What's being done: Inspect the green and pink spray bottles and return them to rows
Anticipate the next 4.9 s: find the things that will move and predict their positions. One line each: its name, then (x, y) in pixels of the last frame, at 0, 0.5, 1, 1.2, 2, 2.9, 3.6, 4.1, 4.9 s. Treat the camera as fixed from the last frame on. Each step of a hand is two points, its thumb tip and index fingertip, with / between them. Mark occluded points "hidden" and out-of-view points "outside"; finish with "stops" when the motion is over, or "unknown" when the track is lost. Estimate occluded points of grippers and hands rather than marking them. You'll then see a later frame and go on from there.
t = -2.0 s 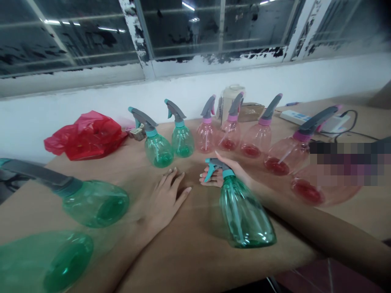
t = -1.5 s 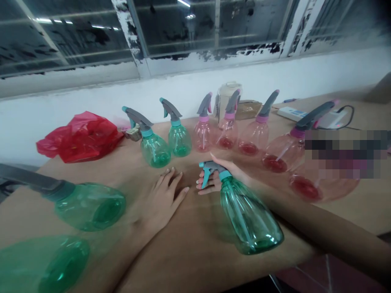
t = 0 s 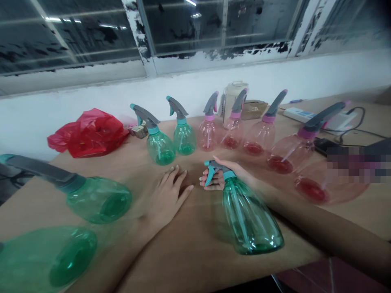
green spray bottle: (247, 212) (250, 222) (244, 214) (245, 216) (219, 178) (135, 165) (133, 162) stops
right hand: (213, 157)/(209, 172) (213, 162)/(209, 172) (215, 158)/(208, 172) (215, 158)/(211, 168) (200, 132)/(185, 136) (80, 157)/(95, 146) (211, 172)/(200, 159) (228, 178)/(215, 169) (140, 141)/(156, 132)

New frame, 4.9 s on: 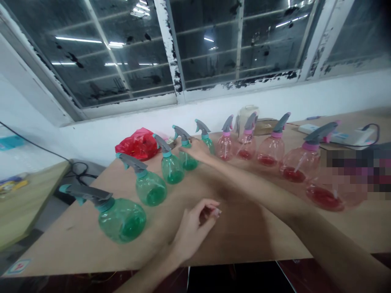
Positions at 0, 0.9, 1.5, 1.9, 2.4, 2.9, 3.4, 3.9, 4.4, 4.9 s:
green spray bottle: (188, 153) (227, 181) (249, 189) (253, 199) (263, 217) (264, 214) (259, 211) (253, 204) (258, 210) (261, 208)
left hand: (217, 212)/(220, 207) (238, 202)/(221, 179) (226, 182)/(229, 177) (221, 184)/(219, 175) stops
right hand: (178, 148)/(187, 142) (222, 179)/(229, 174) (237, 152)/(231, 155) (241, 158)/(234, 165) (239, 162)/(231, 172) (240, 161)/(233, 173) (240, 162)/(233, 173) (239, 162)/(231, 166) (240, 165)/(240, 169) (248, 155)/(233, 162)

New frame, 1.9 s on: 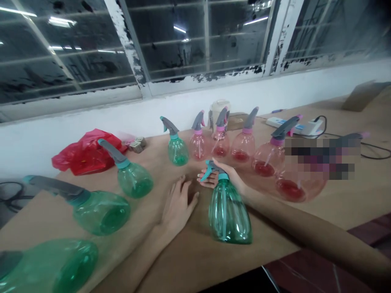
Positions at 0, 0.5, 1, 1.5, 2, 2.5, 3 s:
green spray bottle: (228, 205) (237, 229) (239, 224) (234, 220) (228, 212) (232, 220) (236, 215)
right hand: (213, 161)/(206, 170) (210, 168)/(202, 182) (211, 166)/(204, 181) (211, 168)/(205, 180) (211, 167)/(203, 172) (212, 171)/(212, 175) (220, 158)/(204, 167)

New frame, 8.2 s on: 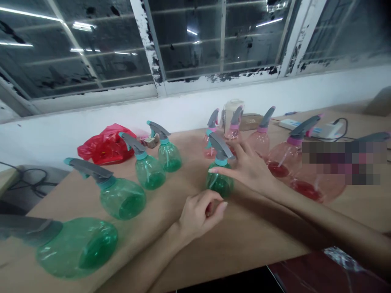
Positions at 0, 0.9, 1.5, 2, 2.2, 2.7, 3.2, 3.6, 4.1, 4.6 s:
green spray bottle: (220, 171) (238, 177) (247, 205) (250, 191) (249, 191) (249, 192) (247, 192) (242, 192) (255, 203) (258, 208)
left hand: (222, 204)/(221, 204) (201, 178)/(195, 173) (208, 188)/(203, 173) (208, 188)/(203, 174) (208, 188)/(202, 174) (208, 189)/(203, 174) (208, 189)/(206, 178) stops
right hand: (213, 172)/(225, 141) (231, 152)/(220, 148) (223, 159)/(215, 173) (234, 149)/(221, 166) (236, 148)/(217, 165) (234, 149)/(222, 162) (234, 150)/(223, 162) (230, 151)/(222, 162) (229, 158)/(227, 165) (231, 155)/(221, 170)

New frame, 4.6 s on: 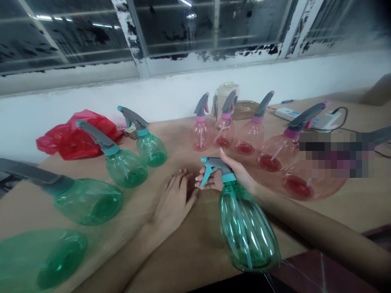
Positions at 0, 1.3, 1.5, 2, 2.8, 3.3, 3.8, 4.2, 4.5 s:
green spray bottle: (244, 220) (240, 214) (241, 215) (240, 224) (208, 169) (211, 170) (186, 152) (175, 141) (172, 137)
left hand: (195, 190)/(193, 178) (195, 190)/(193, 177) (196, 190)/(193, 177) (196, 190)/(193, 177) (196, 196)/(194, 182) (196, 196)/(195, 183) (201, 196)/(199, 197) stops
right hand: (218, 151)/(206, 170) (234, 142)/(211, 158) (232, 144)/(209, 158) (224, 153)/(214, 167) (192, 152)/(196, 132) (209, 185)/(217, 156) (177, 160)/(194, 139) (165, 147)/(182, 133) (161, 145)/(177, 131)

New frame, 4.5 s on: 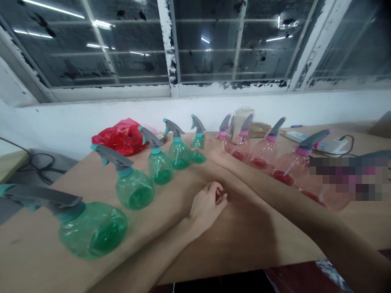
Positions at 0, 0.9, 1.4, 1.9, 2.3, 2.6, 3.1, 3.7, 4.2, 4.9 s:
pink spray bottle: (222, 138) (221, 142) (218, 167) (206, 191) (209, 211) (208, 218) (208, 218) (209, 221) (210, 226) (213, 233)
left hand: (223, 197)/(223, 194) (222, 193)/(221, 189) (214, 174)/(205, 162) (212, 169)/(211, 155) (213, 176)/(217, 167) (209, 173)/(215, 175) (211, 171)/(216, 176) (208, 171)/(218, 177) (211, 172)/(221, 181) (220, 179)/(226, 190)
right hand: (190, 149)/(202, 140) (215, 144)/(227, 137) (213, 177)/(222, 164) (226, 190)/(224, 176) (228, 179)/(226, 171) (227, 181)/(224, 171) (228, 185)/(224, 170) stops

